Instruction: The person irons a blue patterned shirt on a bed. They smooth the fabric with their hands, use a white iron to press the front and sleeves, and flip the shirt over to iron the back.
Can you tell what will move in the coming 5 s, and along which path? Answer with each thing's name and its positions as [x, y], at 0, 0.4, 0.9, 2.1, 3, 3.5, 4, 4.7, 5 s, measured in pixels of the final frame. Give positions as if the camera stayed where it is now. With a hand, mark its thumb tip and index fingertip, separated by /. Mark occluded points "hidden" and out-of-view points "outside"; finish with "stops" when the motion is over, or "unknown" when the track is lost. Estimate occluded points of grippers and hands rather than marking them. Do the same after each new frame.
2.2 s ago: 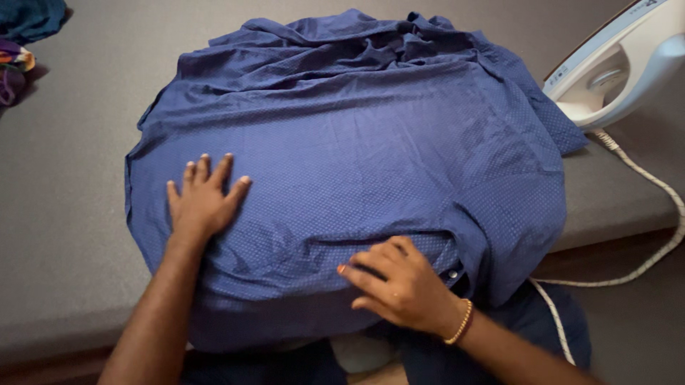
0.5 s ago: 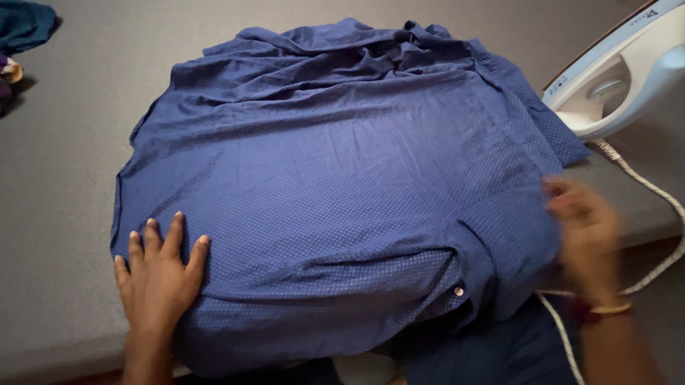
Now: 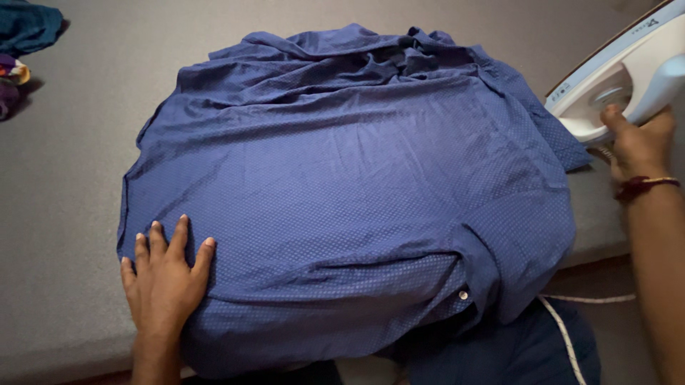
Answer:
white and light blue iron: [619, 83] [648, 49] [327, 179] [315, 180] [313, 198] [314, 154] [314, 218] [302, 153] [289, 185]
left hand: [210, 243]/[179, 218] [209, 242]/[177, 216] [202, 244]/[176, 219] [202, 238]/[177, 212] [221, 192]/[210, 166] [207, 190]/[187, 166] [189, 189]/[164, 170] [141, 208]/[130, 186] [134, 204]/[126, 186]
right hand: [606, 113]/[640, 88] [632, 58]/[665, 26] [319, 173]/[312, 136] [262, 169]/[304, 152] [261, 189]/[304, 166] [259, 133]/[301, 125] [272, 219]/[312, 185] [242, 132]/[284, 128] [230, 178]/[276, 159]

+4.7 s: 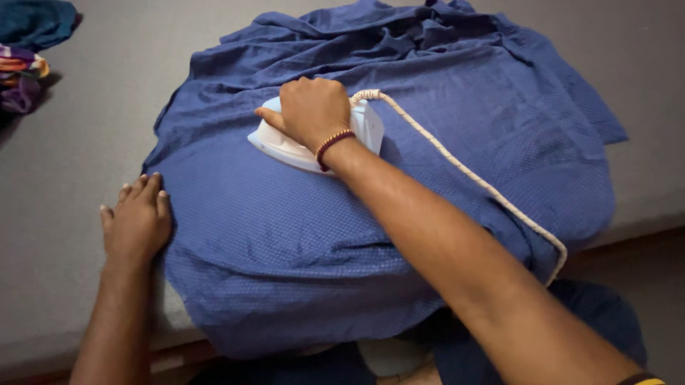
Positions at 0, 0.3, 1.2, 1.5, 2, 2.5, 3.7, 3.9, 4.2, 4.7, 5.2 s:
white and light blue iron: [316, 135] [303, 168] [280, 183] [272, 195] [264, 218] [251, 209] [222, 184] [220, 219] [219, 220] [216, 167] [217, 144]
left hand: [163, 194]/[152, 173] [157, 191]/[149, 173] [202, 252]/[185, 245] [192, 313]/[182, 293] [169, 319]/[166, 307] [147, 217]/[146, 203] [128, 210]/[125, 199] [124, 212]/[121, 199] [122, 212]/[109, 195] [119, 208]/[82, 181] [139, 215]/[139, 205]
right hand: [255, 115]/[298, 110] [245, 162]/[289, 142] [210, 171]/[256, 159] [202, 197]/[251, 173] [202, 226]/[252, 189] [180, 219]/[229, 185] [158, 189]/[178, 162] [164, 233]/[178, 199] [161, 237]/[183, 198] [145, 162]/[174, 140] [153, 132]/[173, 113]

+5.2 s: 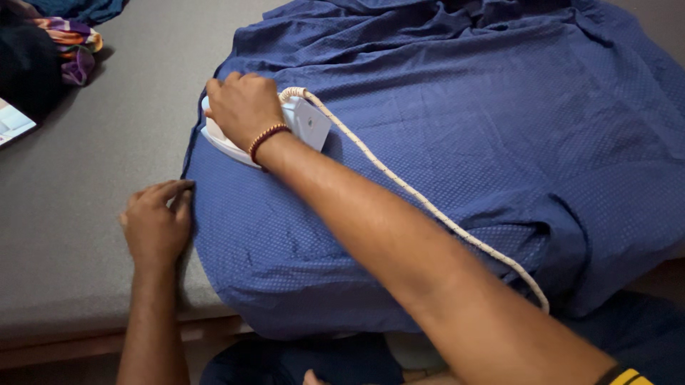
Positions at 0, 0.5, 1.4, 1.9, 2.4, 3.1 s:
white and light blue iron: [262, 128] [265, 151] [314, 222] [317, 191] [378, 123] [402, 205]
left hand: [186, 194]/[186, 184] [170, 191]/[171, 185] [186, 182]/[186, 166] [223, 160]/[225, 144] [246, 166]/[222, 147] [254, 168]/[223, 145]
right hand: [203, 113]/[223, 95] [211, 138]/[235, 125] [262, 227]/[291, 195] [269, 185]/[297, 159] [332, 95]/[365, 81] [364, 204]/[411, 175]

